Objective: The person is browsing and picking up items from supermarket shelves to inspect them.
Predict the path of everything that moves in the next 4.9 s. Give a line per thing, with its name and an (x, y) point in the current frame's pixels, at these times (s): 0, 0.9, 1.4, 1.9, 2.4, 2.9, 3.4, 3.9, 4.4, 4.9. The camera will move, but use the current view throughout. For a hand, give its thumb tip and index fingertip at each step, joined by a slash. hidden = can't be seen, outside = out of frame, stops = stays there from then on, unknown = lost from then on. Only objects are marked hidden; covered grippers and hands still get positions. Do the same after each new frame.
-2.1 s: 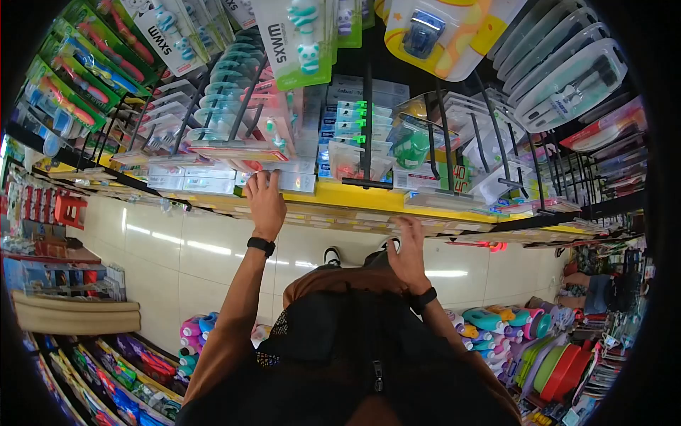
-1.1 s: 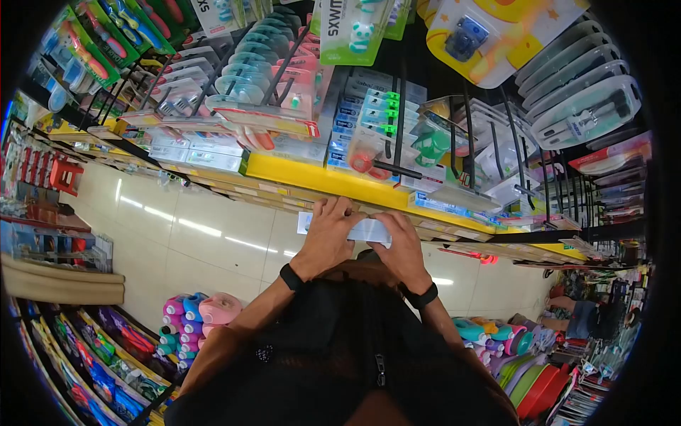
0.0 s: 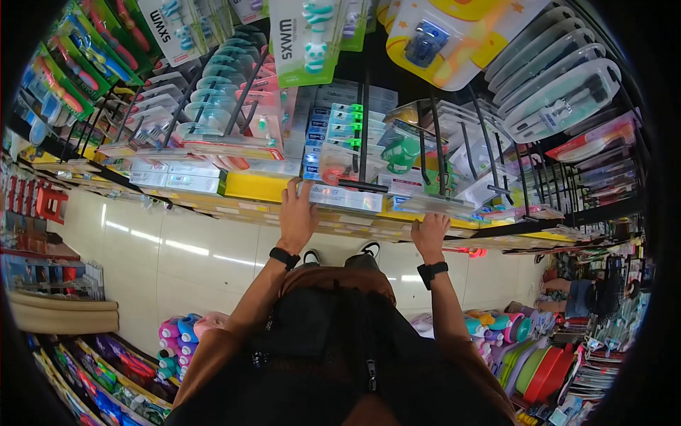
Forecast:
white toothpaste box: (343, 197) (343, 198) (406, 206) (409, 204) (409, 204) (409, 204) (409, 204) (409, 204) (408, 209) (395, 238)
blue toothpaste box: (417, 206) (420, 220) (443, 270) (424, 272) (369, 258) (288, 229) (306, 173) (321, 175) stops
left hand: (313, 205)/(311, 178) (310, 203)/(311, 179) (379, 212)/(383, 191) (388, 277)/(392, 256) (339, 261)/(330, 239) (270, 231)/(269, 212) (311, 178)/(314, 154) (308, 186)/(308, 152) (327, 239)/(330, 225) (341, 234)/(343, 203)
right hand: (415, 221)/(425, 213) (429, 221)/(431, 206) (432, 272)/(443, 260) (415, 267)/(423, 253) (389, 250)/(392, 234) (317, 240)/(325, 218) (358, 253)/(375, 232) (415, 226)/(432, 207) (425, 218)/(439, 204) (411, 252)/(427, 235)

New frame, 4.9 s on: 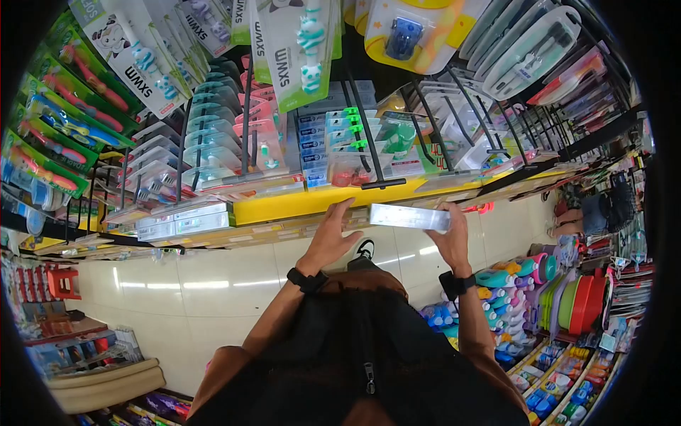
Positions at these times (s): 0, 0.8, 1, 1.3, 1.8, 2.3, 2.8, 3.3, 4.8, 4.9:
white toothpaste box: (410, 218) (282, 210) (272, 203) (267, 201) stops
silver-white toothpaste box: (201, 223) (201, 223) (201, 223) (201, 223) (201, 223) (204, 226) (199, 238) (267, 248) (434, 183) (440, 184)
left hand: (359, 230)/(353, 200) (258, 227)/(250, 206) (241, 218)/(234, 196) (262, 238)/(246, 213) (202, 244)/(187, 222) (199, 234)/(185, 214) (193, 244)/(189, 227) (275, 262)/(262, 243) (323, 212)/(313, 189) (317, 199)/(304, 179)
right hand: (428, 227)/(439, 207) (337, 234)/(337, 207) (324, 239)/(321, 211) (304, 223)/(292, 194) (303, 221)/(291, 187) (302, 223)/(293, 186) (301, 244)/(293, 212) (297, 251)/(296, 210) (429, 192)/(436, 170) (432, 193)/(441, 170)

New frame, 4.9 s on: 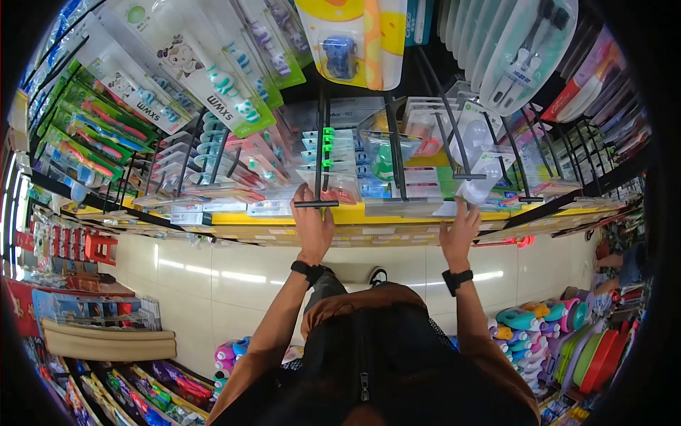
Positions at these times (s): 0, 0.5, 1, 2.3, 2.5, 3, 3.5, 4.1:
blue toothpaste box: hidden hidden (359, 228) hidden hidden hidden (354, 204) (354, 204)
silver-white toothpaste box: (429, 209) (429, 209) (429, 209) (435, 208) (435, 210) (424, 234) (352, 265) (236, 249)
left hand: (324, 210)/(312, 190) (329, 197)/(329, 190) (332, 238)/(322, 216) (353, 214)/(344, 204) (358, 221)/(352, 207) (400, 241)/(385, 206) (346, 272)/(336, 253) (245, 254)/(238, 237)
right hand: (448, 218)/(459, 195) (382, 194)/(386, 168) (382, 232)/(388, 211) (449, 218)/(461, 196) (449, 220)/(455, 201) (437, 252)/(447, 236) (378, 266)/(379, 244) (285, 254)/(280, 228)

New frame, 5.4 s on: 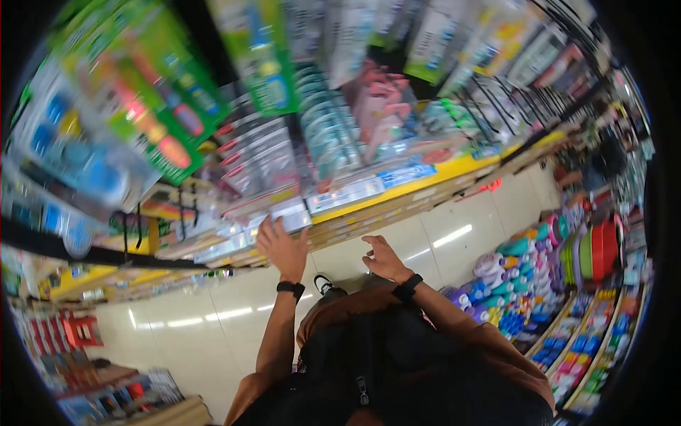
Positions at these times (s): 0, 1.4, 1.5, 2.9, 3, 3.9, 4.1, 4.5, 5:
left hand: (308, 228)/(283, 215) (450, 230)/(445, 230) (461, 222)/(458, 224) (549, 139)/(547, 130) (545, 135)/(543, 127) (551, 132)/(549, 123) (552, 133)/(551, 126) (552, 133)/(552, 125) (556, 142)/(555, 131)
right hand: (364, 256)/(363, 236) (454, 306)/(450, 304) (474, 295)/(471, 296) (543, 242)/(539, 240) (545, 238)/(542, 236) (554, 207)/(552, 206) (555, 196)/(551, 195) (559, 180)/(555, 178) (564, 138)/(563, 129)

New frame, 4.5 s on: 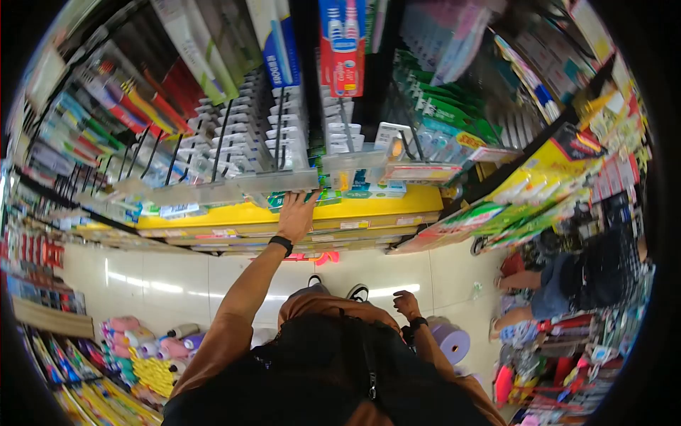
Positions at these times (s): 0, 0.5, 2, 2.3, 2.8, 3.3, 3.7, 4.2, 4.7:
teal toothpaste box with green end: (304, 198) (304, 198) (304, 198) (304, 198) (307, 200) (297, 206) (294, 228) (288, 248) (340, 232)
left hand: (311, 205)/(319, 186) (297, 227)/(291, 202) (279, 237)/(274, 212) (278, 236)/(275, 212) (280, 232)/(275, 207) (278, 221)/(271, 203) (270, 235)/(263, 222) (269, 259)/(263, 235) (329, 241)/(325, 217)
right hand: (393, 297)/(392, 291) (327, 221)/(325, 200) (305, 183)/(311, 177) (306, 184)/(312, 178) (308, 197)/(317, 192) (320, 218)/(316, 194) (318, 227)/(316, 211) (316, 247)/(312, 230) (356, 239)/(352, 219)

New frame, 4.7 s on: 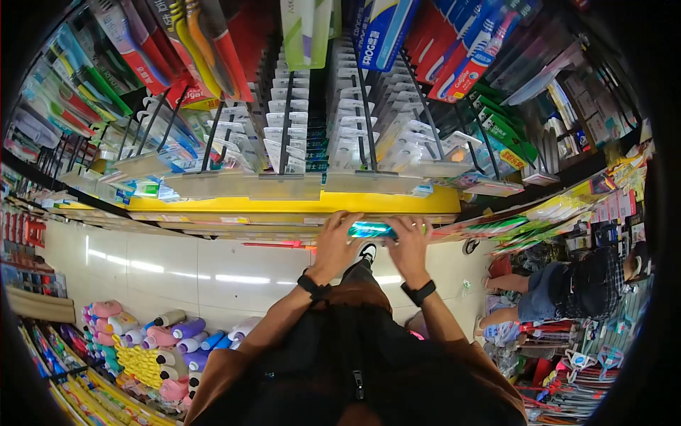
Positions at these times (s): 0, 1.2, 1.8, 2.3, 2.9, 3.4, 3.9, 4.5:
teal toothpaste box with green end: (371, 229) (409, 198) (409, 198) (409, 198) (409, 198) (409, 199) (412, 221) (337, 243)
teal toothpaste box with pink end: hidden hidden (290, 243) (324, 245) (337, 195) stops
left hand: (361, 238)/(359, 213) (239, 190)/(234, 172) (282, 262)/(272, 247) (299, 255)/(294, 237) (313, 204)/(312, 189) (306, 200)/(299, 188) (339, 239)/(338, 217) (313, 247)/(312, 226)
right hand: (387, 237)/(387, 217) (366, 253)/(368, 233) (335, 253)/(336, 222) (347, 250)/(348, 230) (408, 227)/(421, 202) (426, 208)/(434, 187) (426, 239)/(437, 227) (357, 250)/(359, 229)

